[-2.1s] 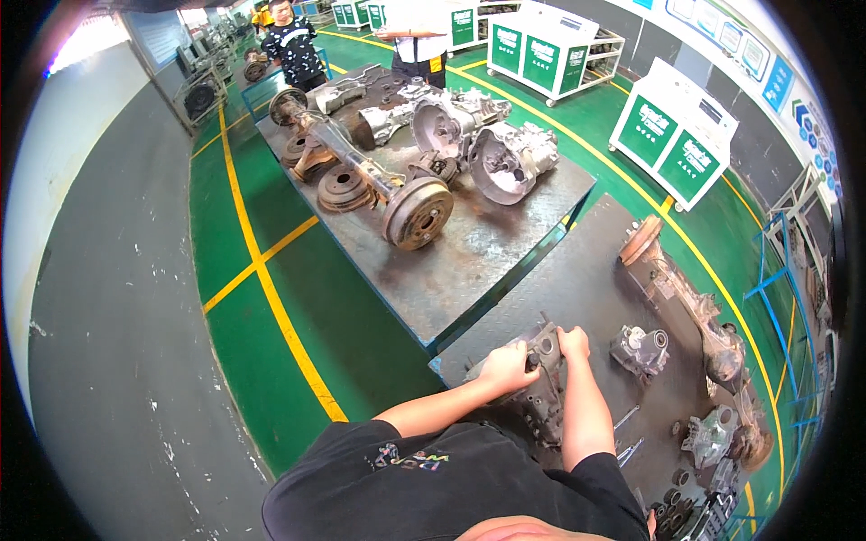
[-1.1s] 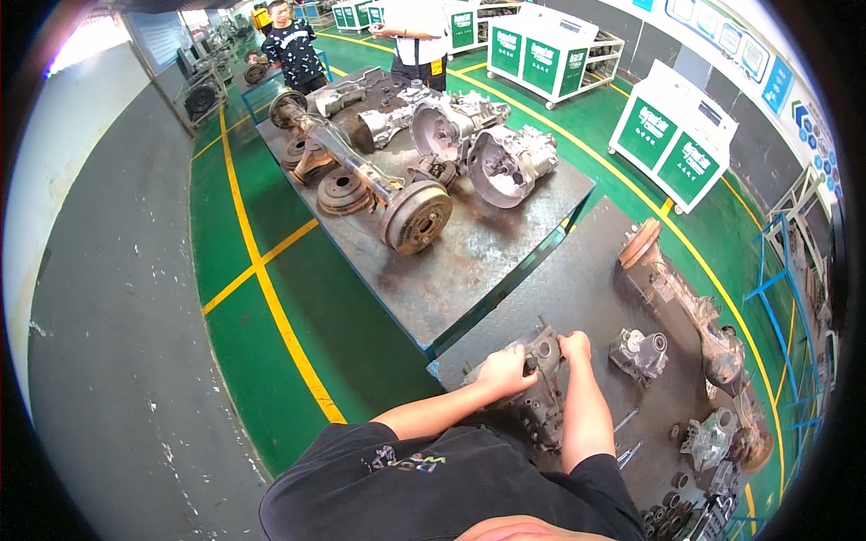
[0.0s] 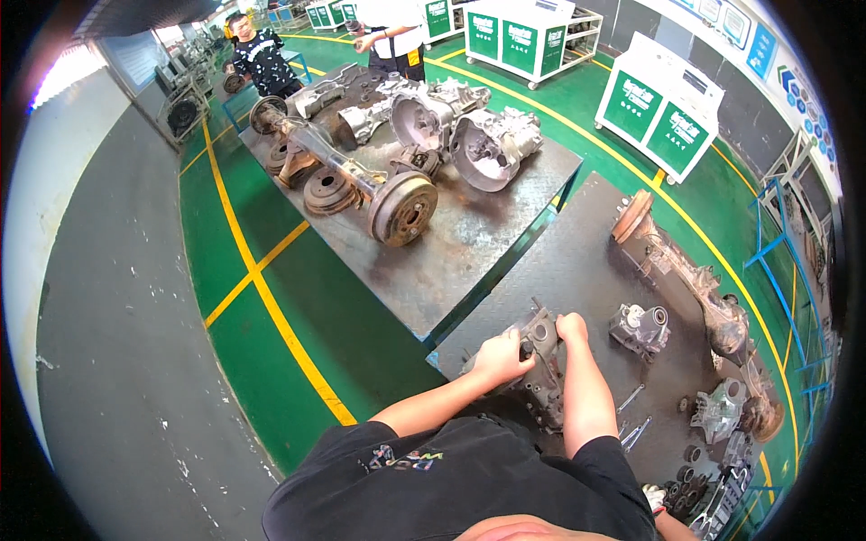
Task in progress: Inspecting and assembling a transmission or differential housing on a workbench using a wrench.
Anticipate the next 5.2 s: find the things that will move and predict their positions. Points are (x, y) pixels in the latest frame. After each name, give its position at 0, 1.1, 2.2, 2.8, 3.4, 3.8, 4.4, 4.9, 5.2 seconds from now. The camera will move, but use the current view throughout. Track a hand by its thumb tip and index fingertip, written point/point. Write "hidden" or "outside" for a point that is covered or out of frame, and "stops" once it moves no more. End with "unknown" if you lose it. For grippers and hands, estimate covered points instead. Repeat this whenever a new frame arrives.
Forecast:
left hand: (533, 356)/(512, 337) (532, 356)/(510, 337) (530, 358)/(509, 340) (520, 351)/(503, 332) (516, 349)/(497, 331) (501, 352)/(500, 329) (511, 350)/(514, 334) (516, 349)/(520, 335) (519, 348)/(523, 334)
right hand: (556, 316)/(565, 322) (553, 316)/(563, 323) (555, 322)/(558, 323) (541, 316)/(545, 318) (555, 398)/(565, 396) (562, 407)/(570, 404) (522, 405)/(524, 413) (525, 402)/(531, 411) (527, 400)/(532, 410)

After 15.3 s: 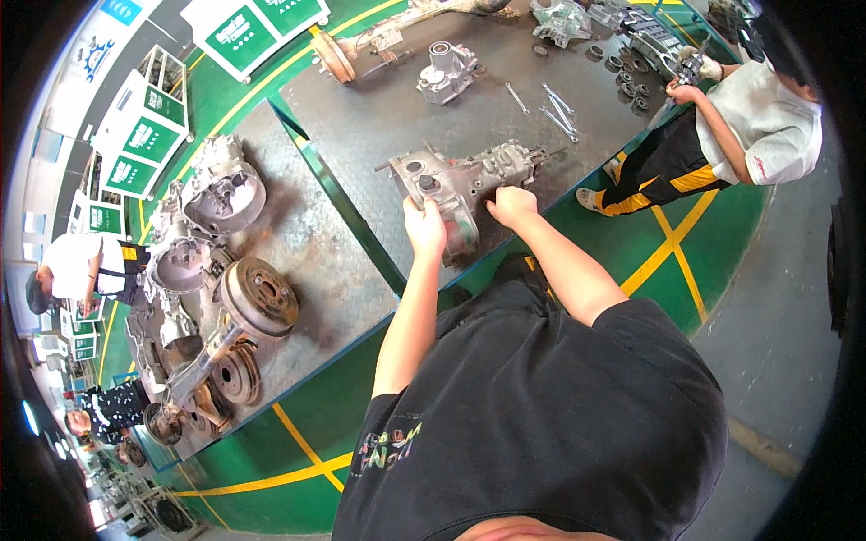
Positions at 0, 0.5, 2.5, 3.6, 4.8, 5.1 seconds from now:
left hand: (426, 197)/(418, 193) (429, 198)/(421, 193) (415, 210)/(404, 209) (423, 205)/(415, 203) stops
right hand: (492, 200)/(503, 204) (495, 201)/(504, 203) (489, 210)/(497, 214) (510, 197)/(521, 200) stops

